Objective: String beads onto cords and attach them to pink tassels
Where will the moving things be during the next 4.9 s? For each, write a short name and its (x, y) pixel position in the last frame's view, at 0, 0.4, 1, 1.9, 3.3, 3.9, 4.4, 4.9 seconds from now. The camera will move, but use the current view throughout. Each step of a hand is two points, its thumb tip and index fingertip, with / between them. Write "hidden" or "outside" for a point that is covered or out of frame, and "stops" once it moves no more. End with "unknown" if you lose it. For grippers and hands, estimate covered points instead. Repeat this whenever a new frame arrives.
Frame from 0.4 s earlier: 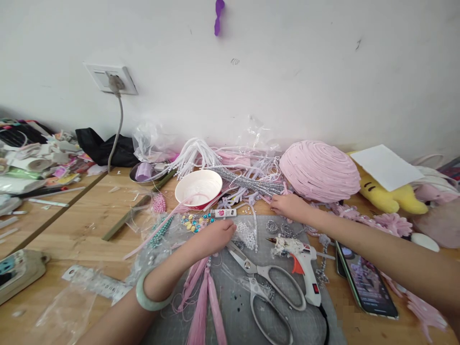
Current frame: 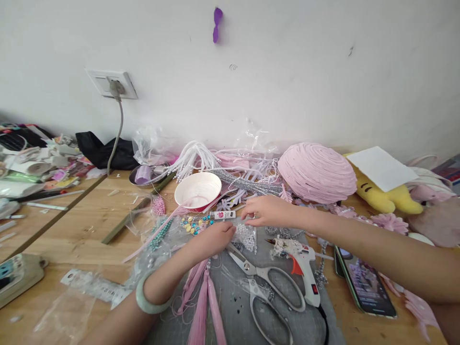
right hand: (248, 218)/(244, 218) (281, 206)/(283, 211) (270, 205)/(275, 210) (248, 218)/(246, 220) (246, 211)/(244, 214) (244, 212)/(244, 213) (237, 218)/(238, 216) (243, 213)/(244, 215)

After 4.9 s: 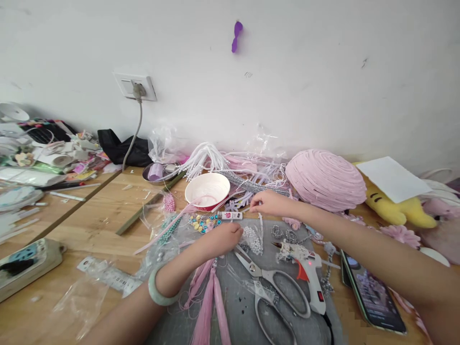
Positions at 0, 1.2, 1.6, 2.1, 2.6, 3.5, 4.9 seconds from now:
right hand: (251, 215)/(251, 217) (268, 218)/(265, 218) (266, 220)/(264, 222) (255, 224)/(252, 222) (254, 212)/(252, 213) (259, 238)/(253, 230) (216, 241)/(222, 243)

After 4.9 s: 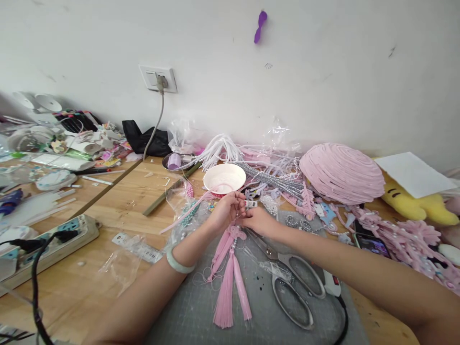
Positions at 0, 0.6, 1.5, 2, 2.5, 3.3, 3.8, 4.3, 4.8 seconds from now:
pink tassel with charm and cord: (228, 278) (228, 278) (228, 278) (242, 264) (259, 275) (267, 282) (266, 281) (271, 285) (270, 285)
left hand: (242, 205)/(244, 198) (246, 207)/(246, 194) (250, 220)/(253, 194) (255, 202)/(257, 173) (265, 197)/(265, 173) (268, 218)/(276, 191) (267, 232)/(279, 209) (257, 247)/(264, 243) (248, 249)/(247, 247)
right hand: (235, 224)/(241, 227) (240, 220)/(237, 220) (236, 237)/(234, 238) (242, 264)/(231, 258) (263, 267)/(245, 264) (267, 272)/(251, 269) (266, 268)/(251, 267) (264, 278)/(252, 292) (256, 275)/(248, 292)

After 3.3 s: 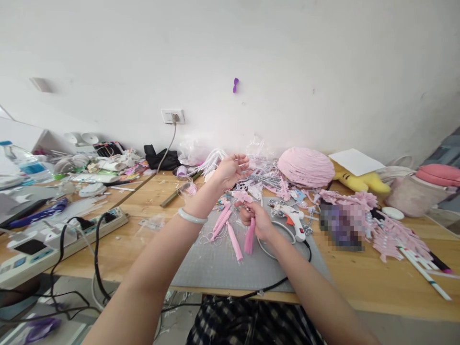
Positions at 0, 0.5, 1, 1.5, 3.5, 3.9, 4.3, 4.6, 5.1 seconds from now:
pink tassel with charm and cord: (251, 228) (250, 227) (253, 228) (253, 231) (256, 230) (259, 232) (258, 230) (258, 230) (258, 239)
left hand: (241, 173)/(243, 157) (239, 175)/(242, 159) (237, 190)/(241, 189) (233, 195)/(233, 196) (232, 195)/(237, 195) (230, 197)/(234, 196) (231, 197)/(236, 207) (235, 199)/(240, 201) (236, 200)/(239, 204)
right hand: (244, 203)/(236, 206) (243, 200)/(236, 206) (241, 203)/(237, 217) (238, 206)/(234, 219) (240, 203)/(239, 214) (240, 205)/(239, 215) (241, 202)/(240, 213) (238, 205)/(236, 216) (240, 206)/(240, 212)

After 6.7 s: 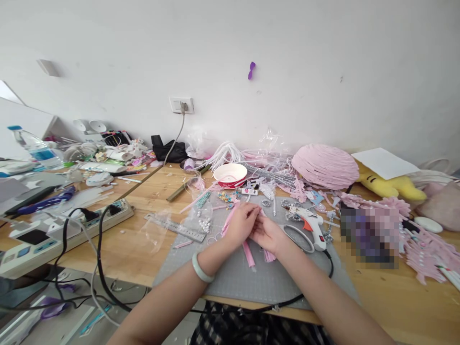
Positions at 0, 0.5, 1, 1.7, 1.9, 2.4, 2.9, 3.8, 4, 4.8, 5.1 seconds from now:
pink tassel with charm and cord: (269, 254) (262, 233) (258, 224) (259, 223) (259, 224) (259, 224) (257, 224) (238, 218) (237, 218) (227, 212) (243, 230)
left hand: (259, 210)/(261, 211) (244, 205)/(245, 211) (250, 216)/(248, 225) (250, 214)/(248, 222) (250, 214)/(249, 223) (250, 213)/(252, 222) (237, 199)/(240, 201) (221, 186)/(224, 185) (222, 186)/(224, 185) (253, 184)/(257, 193) (271, 215)/(274, 224)
right hand: (248, 211)/(249, 216) (251, 190)/(249, 193) (237, 185)/(240, 188) (231, 183)/(235, 189) (225, 180)/(232, 192) (238, 187)/(241, 187) (237, 190)/(238, 186) (240, 187)/(241, 184) (237, 188)/(238, 185) (261, 192)/(272, 200) (275, 211)/(275, 219)

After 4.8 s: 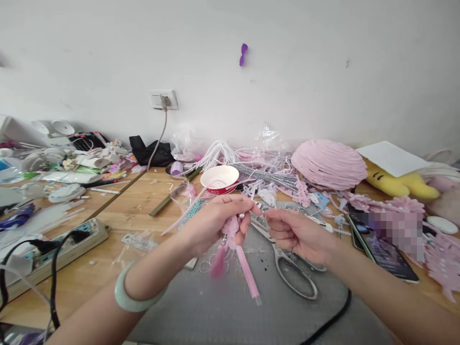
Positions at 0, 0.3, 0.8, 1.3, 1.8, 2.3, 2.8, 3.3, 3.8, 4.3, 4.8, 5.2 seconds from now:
pink tassel with charm and cord: (221, 252) (244, 259) (254, 266) (243, 259) (233, 263) (229, 266) (229, 266) (230, 265) (236, 268) (234, 266) (232, 263) (230, 265)
left hand: (254, 205)/(261, 218) (277, 236)/(282, 248) (282, 252)/(286, 260) (266, 235)/(268, 242) (260, 239)/(262, 246) (252, 233)/(255, 238) (253, 234)/(255, 239) (254, 233)/(256, 239) (260, 240)/(260, 249) (262, 243)/(257, 255) (261, 244)/(261, 248) (260, 242)/(258, 247)
right hand: (265, 213)/(279, 221) (282, 232)/(282, 240) (279, 241)/(282, 248) (286, 247)/(282, 248) (269, 239)/(265, 247) (257, 230)/(255, 238) (266, 236)/(263, 237) (264, 244)/(259, 244) (274, 236)/(262, 230) (263, 242)/(259, 244) stops

